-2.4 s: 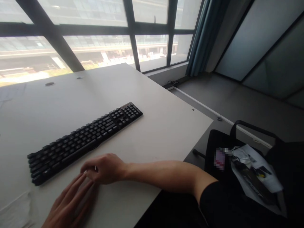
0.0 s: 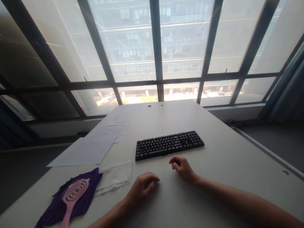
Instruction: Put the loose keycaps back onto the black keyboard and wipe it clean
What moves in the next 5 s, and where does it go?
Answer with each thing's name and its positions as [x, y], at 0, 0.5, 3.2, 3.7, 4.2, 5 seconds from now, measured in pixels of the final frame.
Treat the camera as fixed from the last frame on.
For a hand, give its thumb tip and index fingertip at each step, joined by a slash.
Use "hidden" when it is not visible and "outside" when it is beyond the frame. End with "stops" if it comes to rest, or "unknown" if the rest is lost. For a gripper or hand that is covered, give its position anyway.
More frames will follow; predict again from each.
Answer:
black keyboard: [170, 144] [170, 144] [169, 134] [172, 131] [169, 139] [170, 136]
right hand: [173, 165]/[170, 165] [173, 166]/[169, 167] [199, 129]/[201, 125] [207, 127]/[204, 123] unknown

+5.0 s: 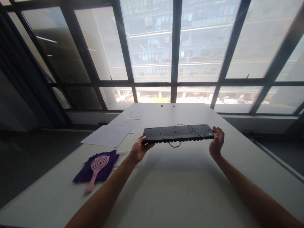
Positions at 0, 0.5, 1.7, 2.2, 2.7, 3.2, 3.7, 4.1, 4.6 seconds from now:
black keyboard: [179, 134] [179, 133] [171, 131] [176, 130] [174, 126] [172, 134] [173, 136] [175, 137] [182, 146]
left hand: [146, 138]/[146, 135] [147, 137]/[146, 134] [146, 137]/[144, 133] [142, 136]/[144, 132] [144, 126]/[149, 131] [154, 138]/[150, 143] unknown
right hand: [217, 134]/[217, 128] [159, 120]/[166, 104] [198, 119]/[197, 118] [206, 129]/[206, 118] [199, 114]/[202, 113] [190, 121]/[192, 123] [192, 123]/[193, 125] [197, 126]/[198, 130] [211, 139]/[212, 139]

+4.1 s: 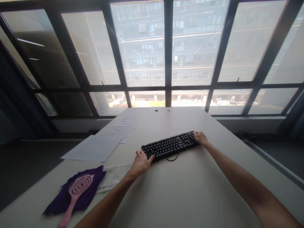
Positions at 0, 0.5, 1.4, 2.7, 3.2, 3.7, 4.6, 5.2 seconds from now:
black keyboard: [171, 145] [179, 156] [182, 159] stops
white cleaning wipe: [113, 177] [113, 177] [113, 177] [143, 162] [153, 157] [154, 160] stops
left hand: [153, 155]/[146, 154] [160, 167]/[147, 149] [170, 168]/[180, 158] [160, 166]/[163, 163] [152, 171]/[154, 155] [152, 165]/[156, 157] [154, 165]/[154, 154] [155, 166]/[158, 157]
right hand: [194, 131]/[194, 135] [209, 146]/[210, 146] [159, 147]/[165, 153] [159, 160]/[154, 153] [151, 171]/[151, 157] [156, 164]/[156, 158] [154, 166]/[155, 158] [158, 162]/[158, 162]

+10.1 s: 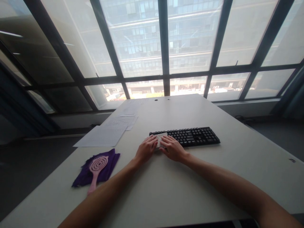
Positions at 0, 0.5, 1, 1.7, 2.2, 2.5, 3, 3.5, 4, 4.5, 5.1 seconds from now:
white cleaning wipe: [159, 139] [159, 137] [157, 136] [155, 134] [155, 135] [155, 135] [154, 134] [154, 135] [155, 136] [155, 136] [156, 138]
left hand: [157, 142]/[160, 139] [160, 145]/[161, 137] [158, 142]/[158, 136] [154, 140]/[155, 133] [155, 141]/[154, 134] [155, 142]/[154, 134] [155, 141]/[154, 134] [154, 142]/[156, 134] [154, 142]/[155, 134] [155, 145]/[154, 135] [156, 153]/[154, 138]
right hand: [160, 149]/[158, 142] [161, 146]/[161, 138] [159, 147]/[159, 138] [152, 140]/[152, 134] [153, 140]/[154, 133] [152, 140]/[154, 133] [152, 140]/[153, 133] [151, 141]/[153, 135] [151, 141]/[154, 134] [152, 143]/[155, 135] [149, 150]/[153, 138]

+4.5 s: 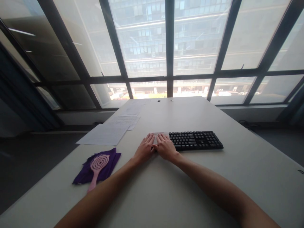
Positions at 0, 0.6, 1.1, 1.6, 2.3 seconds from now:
left hand: [156, 146]/[156, 136] [157, 155]/[156, 139] stops
right hand: [153, 144]/[156, 136] [150, 152]/[155, 139] [150, 151]/[156, 139] [151, 150]/[156, 139] [152, 147]/[158, 138]

